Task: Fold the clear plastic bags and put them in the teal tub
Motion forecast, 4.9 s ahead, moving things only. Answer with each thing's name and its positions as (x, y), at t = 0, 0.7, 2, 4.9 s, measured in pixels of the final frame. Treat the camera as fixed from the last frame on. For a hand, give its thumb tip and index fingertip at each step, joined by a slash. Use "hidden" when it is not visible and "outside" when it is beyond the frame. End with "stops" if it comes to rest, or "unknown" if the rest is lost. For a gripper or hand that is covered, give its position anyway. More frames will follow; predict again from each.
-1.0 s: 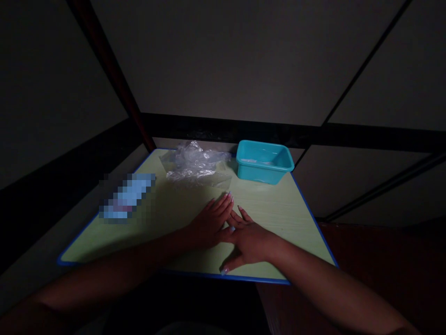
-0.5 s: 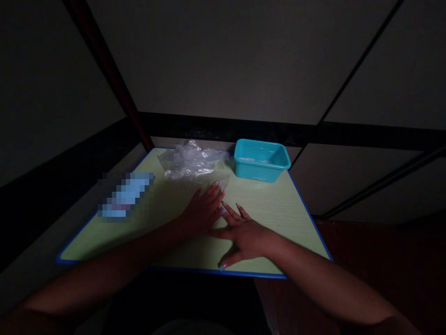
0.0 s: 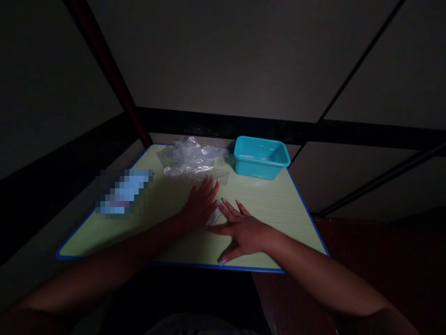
small folded clear plastic bag: (215, 215) (209, 215) (223, 205) hidden
left hand: (217, 199)/(218, 183) (196, 195)/(197, 199) (220, 205)/(211, 209) (217, 194)/(223, 204)
right hand: (222, 266)/(206, 229) (223, 266)/(206, 227) (226, 204)/(227, 200) unknown

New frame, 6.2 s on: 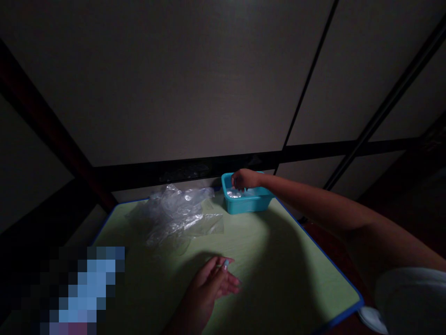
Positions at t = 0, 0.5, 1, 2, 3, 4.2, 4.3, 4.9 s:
small folded clear plastic bag: (236, 193) (234, 193) (235, 190) (236, 191) (240, 210) (242, 222) stops
teal plastic tub: (247, 195) (247, 195) (247, 195) (247, 195) (253, 208) (259, 218) stops
left hand: (230, 260)/(232, 263) (229, 261)/(233, 266) (227, 263)/(234, 267) (227, 261)/(232, 267) (220, 252)/(222, 258) (223, 255)/(226, 259) stops
right hand: (236, 189)/(234, 188) (233, 196)/(228, 197) (233, 188)/(229, 189) (227, 188)/(229, 192) (264, 220)/(260, 218) (257, 214)/(251, 219) (256, 215)/(250, 220) (250, 210)/(250, 216)

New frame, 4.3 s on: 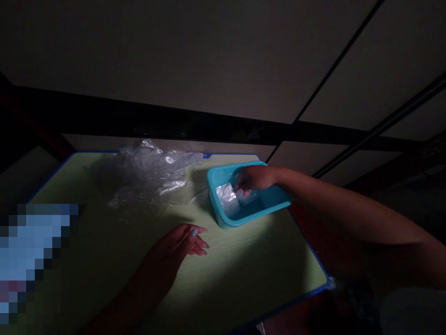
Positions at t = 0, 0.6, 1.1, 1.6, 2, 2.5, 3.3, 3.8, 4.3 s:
small folded clear plastic bag: (228, 196) (229, 197) (229, 199) (234, 172) stops
teal plastic tub: (247, 195) (247, 195) (247, 195) (242, 200) (251, 194) (249, 166) (247, 169) stops
clear plastic bag: (158, 195) (158, 195) (158, 195) (158, 195) (158, 195) (158, 195) (157, 195) (180, 206) (187, 228)
left hand: (199, 230)/(203, 233) (199, 228)/(202, 231) (194, 225)/(201, 226) (185, 215)/(188, 214) (188, 219)/(183, 199) (139, 196)/(127, 180) (117, 181)/(123, 187) (165, 213)/(165, 195) (147, 213)/(146, 226)
right hand: (245, 191)/(237, 196) (240, 185)/(238, 192) (237, 190)/(230, 195) (238, 215)/(229, 201) (249, 212)/(248, 208) (246, 177)/(248, 174) (193, 221)/(188, 202) (200, 208)/(197, 207) (229, 209)/(227, 204)

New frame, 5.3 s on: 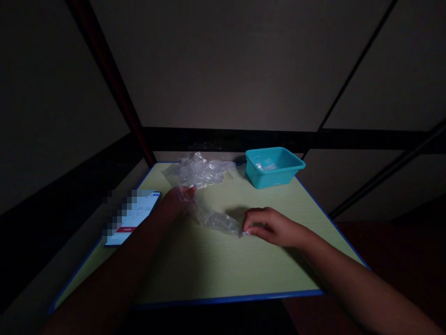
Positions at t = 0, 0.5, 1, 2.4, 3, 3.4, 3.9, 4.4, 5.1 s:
clear plastic bag: (213, 215) (225, 234) (211, 234) (227, 238) (232, 231) (228, 239) (220, 231) (224, 231) (225, 236)
right hand: (247, 228)/(247, 233) (248, 201)/(249, 204) (240, 208)/(236, 207) (252, 203)/(254, 196) (254, 211)/(251, 200) (248, 204)/(245, 196) (243, 248)/(236, 208) (236, 241)/(236, 203) (237, 252)/(244, 207)

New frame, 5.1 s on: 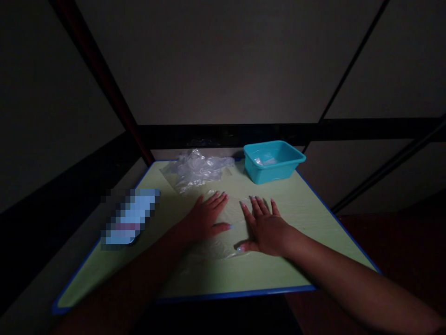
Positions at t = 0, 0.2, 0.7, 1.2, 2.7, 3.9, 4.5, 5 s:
clear plastic bag: (223, 233) (222, 231) (220, 226) (223, 223) (225, 226) (213, 232) (216, 230) (217, 224)
left hand: (231, 226)/(230, 199) (227, 220)/(226, 196) (262, 229)/(251, 202) (235, 211)/(229, 196) (227, 229)/(218, 208) (177, 280)/(189, 255) (195, 253)/(189, 241) (214, 234)/(201, 220)
right hand: (235, 248)/(243, 203) (235, 242)/(242, 200) (239, 243)/(243, 200) (235, 244)/(244, 198) (237, 218)/(234, 196) (238, 270)/(227, 270) (230, 241)/(217, 233) (229, 234)/(217, 224)

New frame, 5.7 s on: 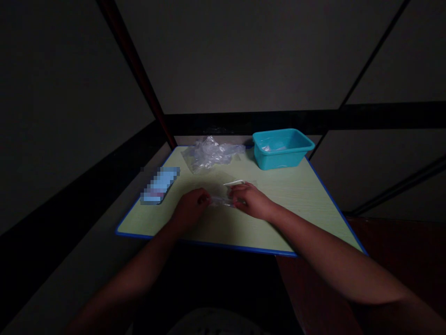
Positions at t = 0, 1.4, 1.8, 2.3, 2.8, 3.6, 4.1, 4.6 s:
clear plastic bag: (222, 196) (224, 201) (228, 204) (227, 204) (228, 205) (226, 209) (230, 207) (234, 203)
left hand: (209, 201)/(209, 202) (220, 235)/(224, 219) (228, 214)/(223, 194) (220, 220)/(217, 196) (219, 220)/(214, 196) (205, 226)/(204, 195) (216, 217)/(219, 187) (237, 205)/(238, 185)
right hand: (235, 205)/(233, 207) (221, 229)/(208, 215) (234, 197)/(230, 179) (233, 216)/(231, 186) (240, 222)/(234, 184) (244, 228)/(234, 186) (245, 232)/(234, 188) (241, 226)/(239, 184)

